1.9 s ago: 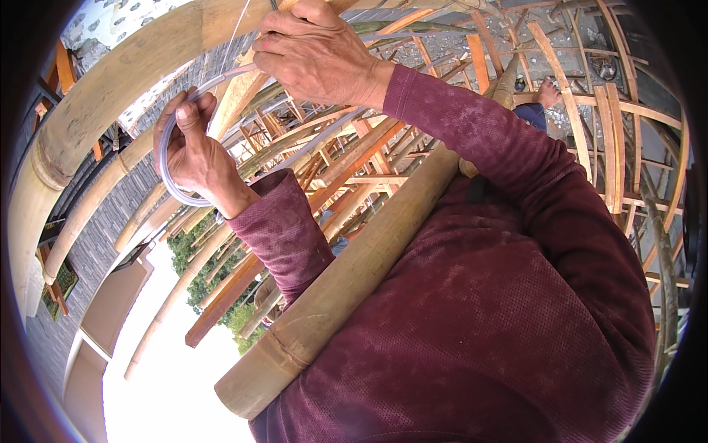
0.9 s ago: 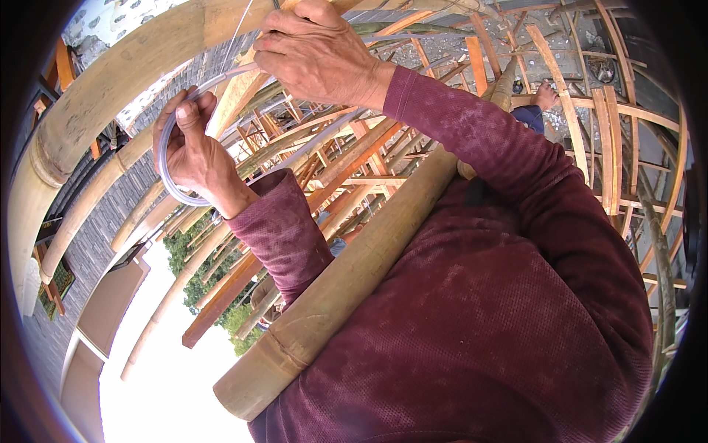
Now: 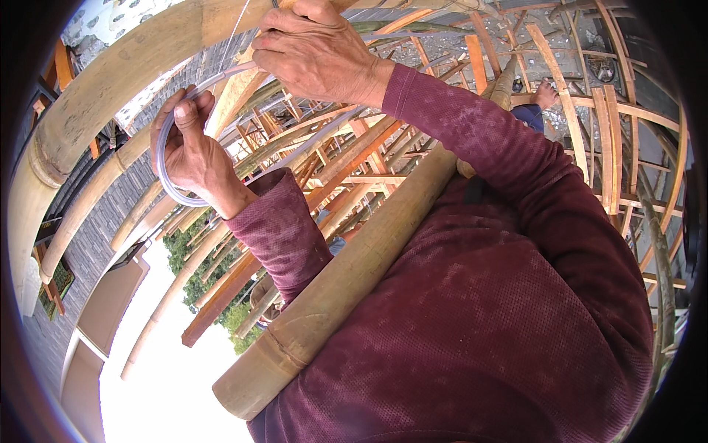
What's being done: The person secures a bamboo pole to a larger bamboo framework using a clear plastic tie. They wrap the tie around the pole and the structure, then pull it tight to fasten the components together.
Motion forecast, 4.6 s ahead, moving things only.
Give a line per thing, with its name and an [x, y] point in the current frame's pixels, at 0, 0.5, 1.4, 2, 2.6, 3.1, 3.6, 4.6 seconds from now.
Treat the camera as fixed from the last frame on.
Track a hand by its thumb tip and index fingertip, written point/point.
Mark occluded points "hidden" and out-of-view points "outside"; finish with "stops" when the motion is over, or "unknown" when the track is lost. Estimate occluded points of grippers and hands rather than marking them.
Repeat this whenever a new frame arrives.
clear plastic hose: [166, 127] [166, 127] [165, 128] [175, 127] [220, 96] [264, 24] [301, 10] [218, 93]
left hand: [180, 100]/[181, 92] [179, 100]/[181, 93] [178, 100]/[179, 94] [192, 93]/[191, 88] [227, 52]/[222, 47] [248, 24]/[247, 19] [266, 14]/[258, 11] [239, 65]/[233, 58]
right hand: [270, 68]/[274, 58] [271, 68]/[273, 58] [271, 68]/[272, 59] [278, 64]/[265, 64] [293, 32]/[280, 28] outside outside [291, 44]/[282, 39]

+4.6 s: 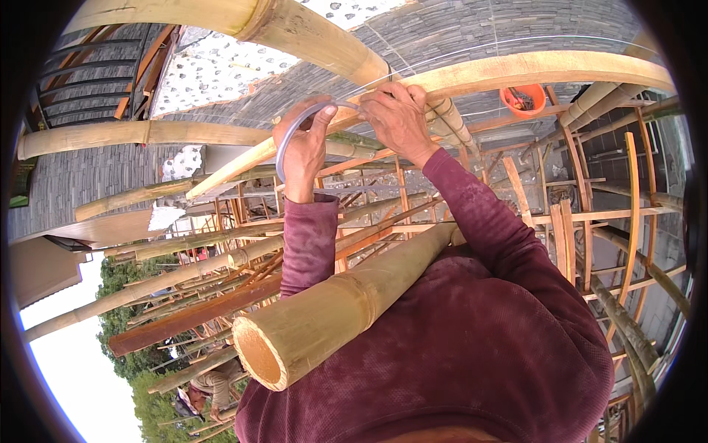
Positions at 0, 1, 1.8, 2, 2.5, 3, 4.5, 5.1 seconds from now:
clear plastic hose: [298, 121] [294, 120] [292, 117] [292, 118] [291, 115] [292, 113] [281, 128] [305, 111]
left hand: [334, 107]/[326, 101] [329, 105]/[320, 102] [328, 104]/[322, 100] [329, 103]/[321, 100] [327, 103]/[318, 98] [327, 101]/[320, 97] [336, 104]/[328, 106] [354, 98]/[343, 99]

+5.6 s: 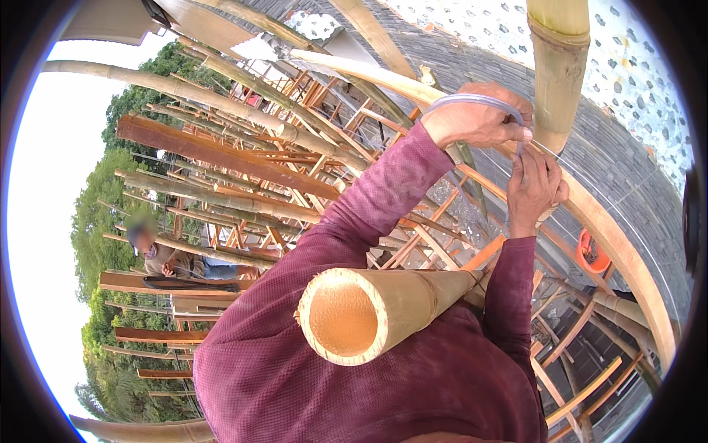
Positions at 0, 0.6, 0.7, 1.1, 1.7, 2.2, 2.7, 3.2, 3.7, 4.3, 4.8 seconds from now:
clear plastic hose: [478, 99] [457, 82] [457, 77] [441, 32] [432, 32] [426, 32] [498, 73] [532, 119] [494, 189] [283, 233] [229, 145]
left hand: [528, 136]/[517, 124] [510, 119]/[495, 110] [510, 113]/[496, 107] [496, 68]/[484, 67] [520, 84]/[498, 75] [544, 101]/[518, 90] [541, 117]/[537, 99] [563, 148]/[553, 130] [515, 175]/[509, 162] [184, 231]/[203, 185] [134, 145]/[143, 132]
right hand: [517, 156]/[522, 145] [503, 152]/[512, 144] [500, 154]/[513, 143] [498, 158]/[512, 143] [511, 163]/[511, 145] [521, 171]/[522, 147] [523, 159]/[529, 149] [554, 163]/[563, 155] [532, 174]/[543, 160] [450, 229]/[451, 228] [502, 258]/[506, 255]

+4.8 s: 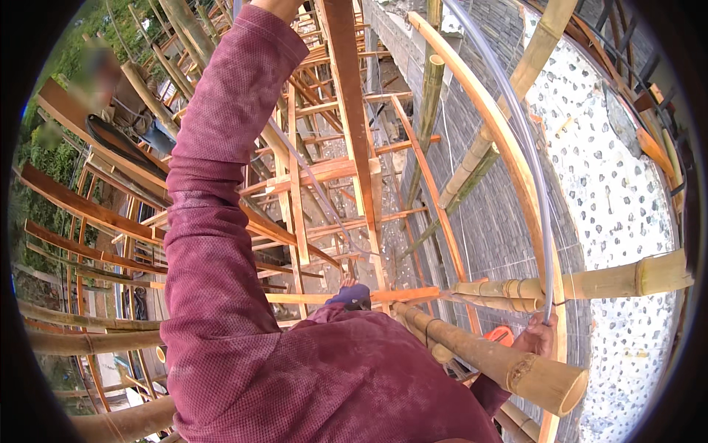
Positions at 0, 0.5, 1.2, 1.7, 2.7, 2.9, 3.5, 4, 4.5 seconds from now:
clear plastic hose: [518, 114] [564, 211] [500, 115] [409, 26] [356, 124] [348, 107] [364, 96] [381, 118] [378, 111]
left hand: outside [362, 30]/[352, 17] [378, 49]/[378, 27] [374, 47]/[372, 20] [142, 170]/[115, 200] [149, 162]/[121, 202] [143, 165]/[121, 197] [131, 162]/[115, 184] [132, 166]/[114, 193]
right hand: [531, 343]/[526, 340] [560, 368]/[551, 366] [566, 410]/[580, 380] outside [417, 37]/[397, 21] [411, 12]/outside [429, 8]/outside [420, 16]/outside [401, 20]/outside

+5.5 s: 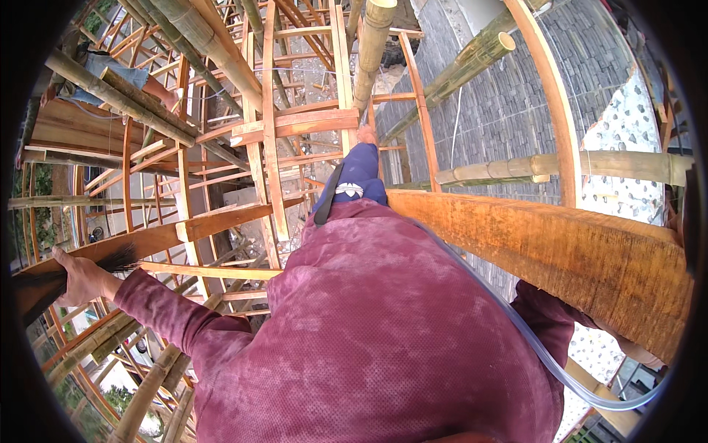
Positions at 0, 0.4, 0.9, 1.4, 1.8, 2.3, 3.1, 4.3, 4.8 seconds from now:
clear plastic hose: [539, 349] [541, 340] [545, 372] [590, 364] hidden hidden [602, 293] hidden hidden
left hand: [51, 248]/[50, 284] [53, 250]/[51, 288] [55, 241]/[60, 274] [58, 241]/[56, 280] [74, 238]/[71, 277] [72, 237]/[66, 273] [91, 209]/[72, 240] [72, 171]/[50, 190] [66, 153]/[47, 157]

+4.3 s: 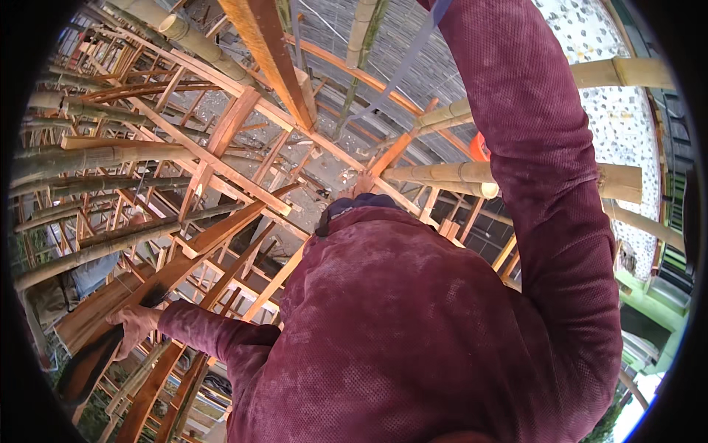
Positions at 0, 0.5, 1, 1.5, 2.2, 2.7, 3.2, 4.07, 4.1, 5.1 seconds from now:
clear plastic hose: hidden hidden [540, 64] [563, 65] [625, 98] [617, 74] [609, 65] [604, 72] [605, 73] [586, 54]
left hand: [83, 276]/[84, 311] [71, 266]/[67, 291] [83, 268]/[79, 283] [102, 241]/[86, 167] [649, 116]/[651, 86] unknown

